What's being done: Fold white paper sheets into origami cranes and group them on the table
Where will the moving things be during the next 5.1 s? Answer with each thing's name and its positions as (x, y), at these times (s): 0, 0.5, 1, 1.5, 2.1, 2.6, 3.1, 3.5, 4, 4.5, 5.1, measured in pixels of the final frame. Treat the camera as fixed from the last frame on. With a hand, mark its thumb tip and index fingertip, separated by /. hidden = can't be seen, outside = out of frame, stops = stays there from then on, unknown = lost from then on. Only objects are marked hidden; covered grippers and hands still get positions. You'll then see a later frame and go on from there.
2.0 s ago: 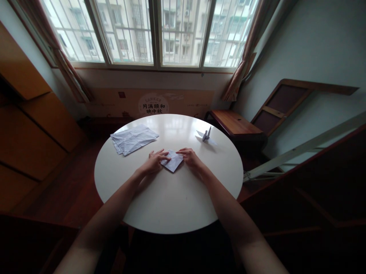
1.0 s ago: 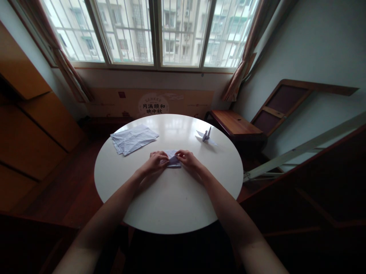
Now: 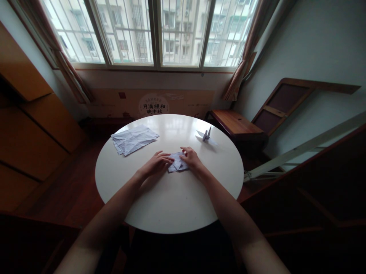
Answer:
folded white paper: (178, 162) (174, 161) (173, 161) (173, 160) (173, 156) (174, 155) (174, 155) (175, 155) (171, 156) (173, 163) (171, 158)
left hand: (168, 162)/(173, 165) (171, 165)/(172, 158) (171, 164)/(172, 156) (169, 163)/(175, 163) (171, 163)/(174, 162) (169, 160)/(173, 158) (169, 161)/(173, 159) (172, 165)/(175, 163) (167, 160)/(167, 155) (167, 164)/(174, 161) (167, 162)/(171, 156)
right hand: (181, 156)/(179, 148) (177, 158)/(173, 151) (175, 159)/(175, 161) (175, 165)/(175, 164) (174, 163)/(174, 163) (176, 158)/(176, 156) (178, 160)/(175, 155) (177, 157)/(173, 154) (180, 156)/(178, 157) (175, 159)/(175, 160) (175, 162)/(172, 158)

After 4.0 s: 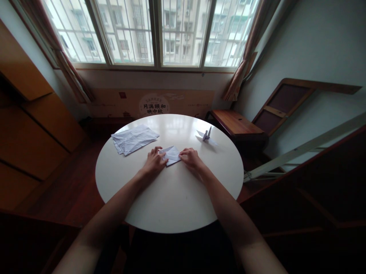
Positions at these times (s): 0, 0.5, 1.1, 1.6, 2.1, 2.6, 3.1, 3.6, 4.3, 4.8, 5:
folded white paper: (171, 156) (173, 163) (171, 158) (170, 157) (170, 158) (170, 158) (169, 162) (170, 163) (175, 154) (177, 151) (178, 150)
left hand: (167, 160)/(167, 155) (167, 163)/(174, 161) (167, 162)/(171, 156) (169, 167)/(170, 156) (168, 169)/(170, 157) (170, 167)/(171, 156) (164, 158)/(168, 158) (166, 157)/(167, 158) (167, 154)/(169, 146) (171, 161)/(173, 161) (170, 161)/(174, 160)
right hand: (180, 156)/(178, 157) (175, 159)/(175, 160) (175, 162)/(172, 158) (174, 163)/(173, 158) (174, 160)/(173, 159) (176, 157)/(176, 159) (172, 164)/(172, 158) (174, 158)/(176, 160) (181, 153)/(183, 157) (184, 151)/(184, 151) (184, 151)/(183, 154)

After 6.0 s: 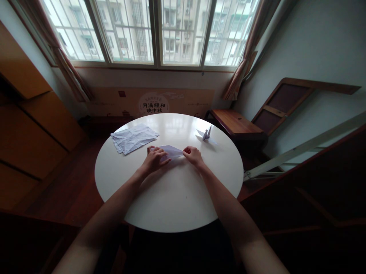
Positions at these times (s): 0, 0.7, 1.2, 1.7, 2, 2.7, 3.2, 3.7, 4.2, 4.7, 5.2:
left hand: (170, 160)/(169, 157) (165, 158)/(169, 154) (166, 160)/(169, 157) (170, 165)/(174, 161) (172, 164)/(175, 163) (168, 161)/(167, 153) (168, 160)/(162, 150) (171, 165)/(174, 157) stops
right hand: (184, 153)/(183, 153) (177, 156)/(177, 156) (180, 156)/(181, 156) (178, 155)/(178, 149) (175, 157)/(174, 157) (177, 160)/(174, 158) stops

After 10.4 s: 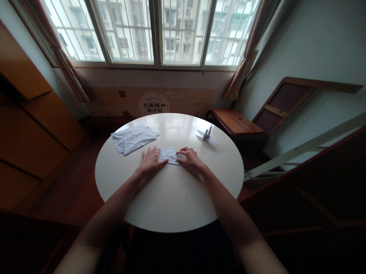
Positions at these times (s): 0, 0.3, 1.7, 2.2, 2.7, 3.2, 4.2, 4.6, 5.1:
folded white paper: (169, 155) (172, 156) (169, 153) (171, 159) (172, 158) (172, 158) (173, 156) (173, 156) (171, 148)
left hand: (168, 160)/(160, 149) (168, 160)/(172, 153) (162, 155)/(162, 150) (167, 161)/(170, 156) (171, 166)/(173, 160) (170, 162)/(172, 160) (170, 161)/(173, 154) (169, 166)/(174, 149) (162, 150)/(165, 148)
right hand: (177, 160)/(176, 154) (177, 160)/(175, 152) (180, 154)/(179, 155) (177, 159)/(175, 159) (177, 160)/(176, 159) (176, 162)/(173, 157) (181, 153)/(176, 153) (185, 148)/(181, 147) (183, 150)/(180, 142)

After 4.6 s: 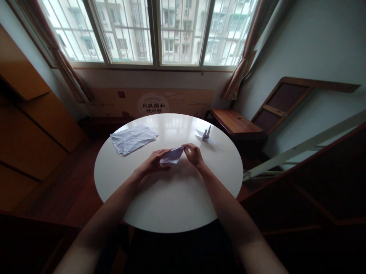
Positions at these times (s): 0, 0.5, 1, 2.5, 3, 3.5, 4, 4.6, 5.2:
folded white paper: (173, 156) (170, 148) (166, 155) (171, 154) (173, 152) (173, 153) (175, 155) (177, 157) (177, 160)
left hand: (169, 167)/(173, 149) (161, 150)/(164, 149) (160, 156)/(162, 146) (168, 164)/(170, 160) (168, 161)/(168, 162) (167, 160)/(171, 162) (169, 165)/(174, 163) (170, 164)/(171, 162) (169, 163)/(169, 159)
right hand: (184, 148)/(180, 147) (182, 150)/(180, 142) (180, 150)/(178, 147) (174, 159)/(173, 159) (176, 157)/(175, 158) (179, 156)/(176, 155) (178, 152)/(177, 151) (181, 154)/(177, 149) (181, 155)/(176, 154)

